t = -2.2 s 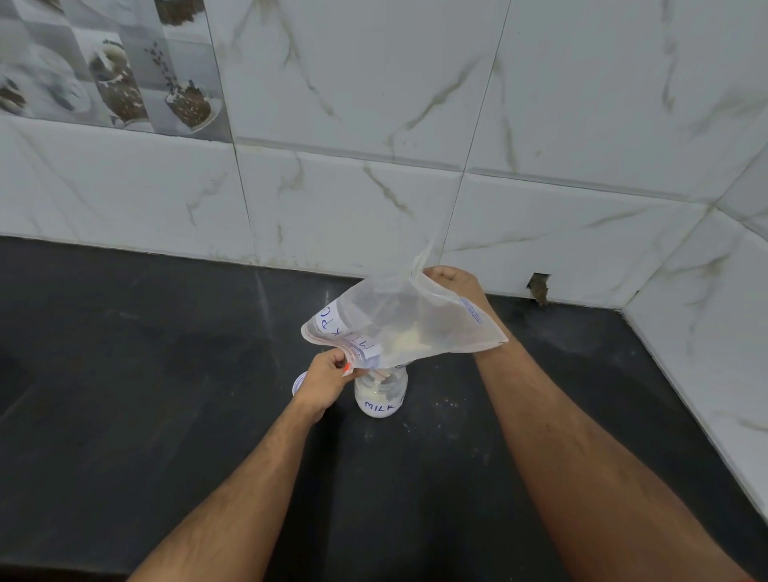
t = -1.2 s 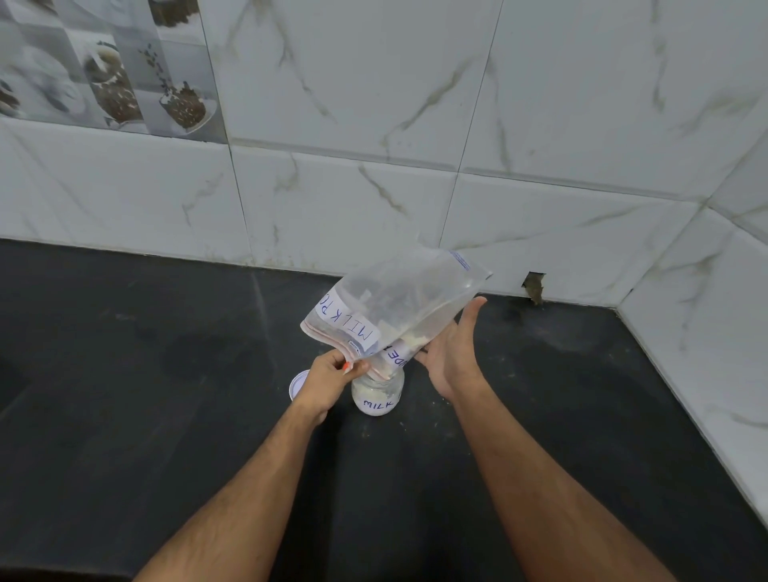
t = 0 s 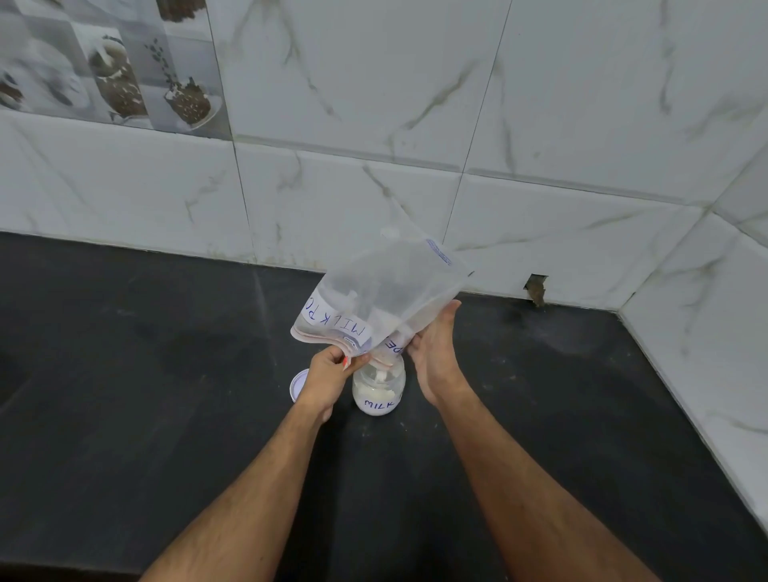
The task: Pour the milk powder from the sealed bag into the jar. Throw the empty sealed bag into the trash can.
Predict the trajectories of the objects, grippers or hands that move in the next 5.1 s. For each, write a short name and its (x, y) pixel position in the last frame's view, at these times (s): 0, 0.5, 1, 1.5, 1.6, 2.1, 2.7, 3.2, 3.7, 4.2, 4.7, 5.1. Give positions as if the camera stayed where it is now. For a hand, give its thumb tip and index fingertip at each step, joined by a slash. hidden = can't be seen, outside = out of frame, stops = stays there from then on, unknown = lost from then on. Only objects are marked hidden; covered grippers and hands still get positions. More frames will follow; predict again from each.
clear zip bag labeled milk powder: (382, 298) (385, 287) (383, 288) (377, 295) (386, 294) (383, 293) (391, 287) (468, 286) (485, 295) (500, 299) (528, 338) (522, 315)
left hand: (370, 355)/(370, 344) (375, 351)/(375, 345) (371, 354)/(370, 350) (368, 354)/(367, 348) (366, 352)/(364, 351) (373, 351)/(356, 365) (371, 354)/(369, 353) (396, 291)/(410, 307) (440, 279)/(443, 285) (476, 251)/(476, 263) (462, 266)/(456, 274) (469, 232)/(480, 252)
right hand: (450, 298)/(397, 288) (446, 296)/(393, 293) (417, 300)/(405, 295) (417, 315)/(400, 314) (419, 317)/(405, 309) (421, 308)/(406, 306) (427, 300)/(411, 300) (490, 309)/(478, 304) (511, 321)/(510, 328) (552, 280)/(552, 281) (584, 262)/(587, 257) (589, 254)/(591, 249)

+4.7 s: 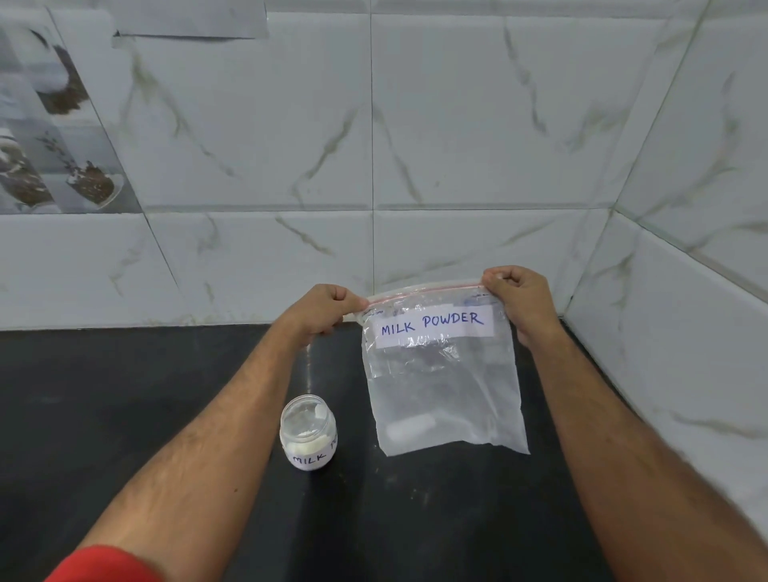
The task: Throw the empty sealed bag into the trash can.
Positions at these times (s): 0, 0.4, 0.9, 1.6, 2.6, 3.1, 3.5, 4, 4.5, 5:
clear zip bag labeled milk powder: (442, 366) (432, 343) (422, 335) (424, 325) (430, 359) (453, 388) (469, 422) (564, 452) outside outside
left hand: (366, 304)/(362, 312) (364, 271)/(379, 288) (373, 297)/(385, 309) (366, 310)/(374, 305) (349, 319)/(382, 348) (402, 381)/(412, 366) (413, 402)/(422, 387) (455, 422)/(505, 461) outside outside
right hand: (484, 282)/(484, 277) (489, 274)/(490, 268) (476, 289)/(455, 312) (478, 294)/(467, 304) (472, 330)/(474, 331) (531, 339)/(474, 374) (533, 428)/(518, 423) (645, 535)/(632, 505) outside outside

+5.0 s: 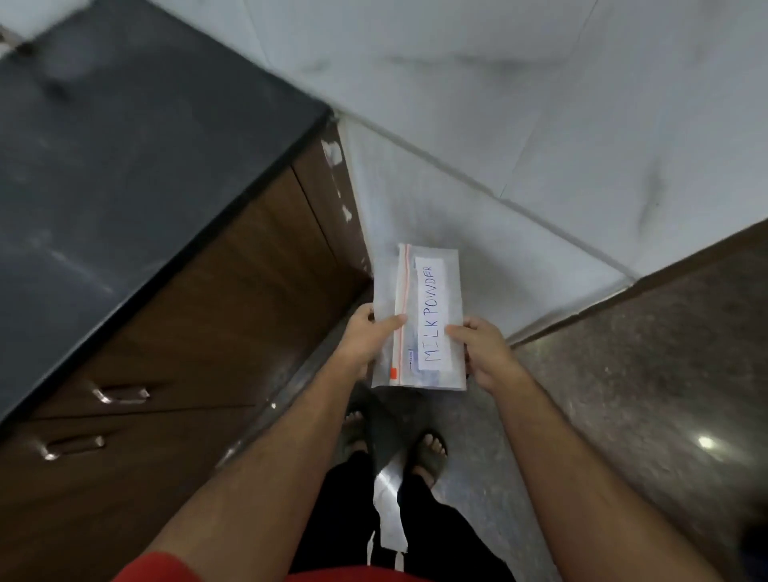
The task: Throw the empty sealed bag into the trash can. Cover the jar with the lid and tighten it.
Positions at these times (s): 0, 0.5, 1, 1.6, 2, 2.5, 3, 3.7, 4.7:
clear zip bag labeled milk powder: (419, 318) (428, 364) (435, 359) (431, 360) (431, 360) (431, 360) hidden hidden hidden
left hand: (408, 315)/(392, 307) (414, 367)/(405, 352) (422, 363)/(419, 354) (417, 354)/(414, 342) (369, 332)/(360, 302) (143, 259)/(129, 221) outside outside outside
right hand: (445, 332)/(446, 331) (444, 371)/(447, 366) (445, 363)/(451, 359) (444, 358)/(447, 350) (395, 326)/(402, 307) (172, 235)/(172, 201) outside outside outside

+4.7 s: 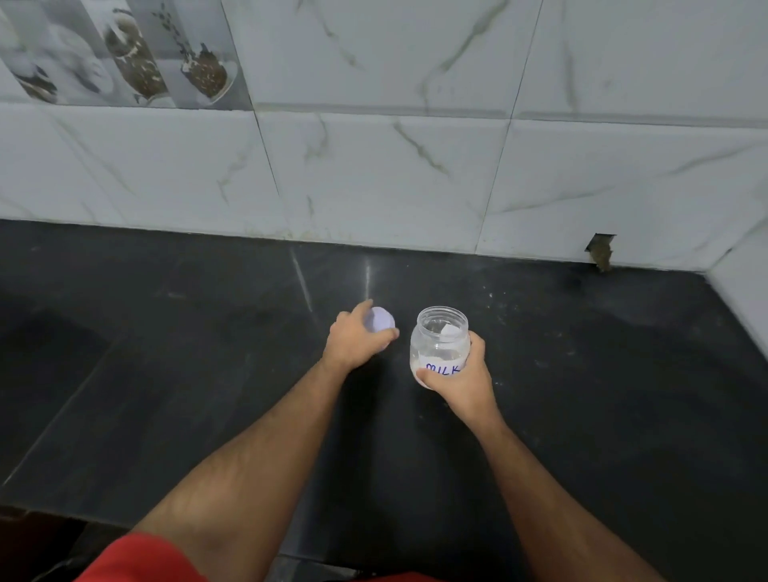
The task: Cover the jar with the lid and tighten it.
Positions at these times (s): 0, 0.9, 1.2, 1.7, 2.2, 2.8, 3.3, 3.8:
clear jar with milk powder label: (439, 348) (472, 329) (470, 326) (475, 336) (478, 325) (470, 334) (490, 341) (493, 349)
white round jar lid: (378, 320) (463, 279) (463, 281) (471, 288) (477, 285) (473, 285) (491, 299) (494, 318)
left hand: (399, 331)/(370, 304) (481, 266)/(476, 298) (480, 271)/(480, 295) (481, 283)/(485, 300) (498, 270)/(477, 300) (504, 290)/(487, 276) (466, 278)/(464, 297) (477, 332)/(477, 317)
right hand: (414, 372)/(454, 332) (453, 346)/(482, 304) (448, 348)/(488, 299) (464, 342)/(468, 323) (450, 348)/(489, 305) (447, 346)/(485, 304) (466, 359)/(502, 315) (492, 371)/(503, 323)

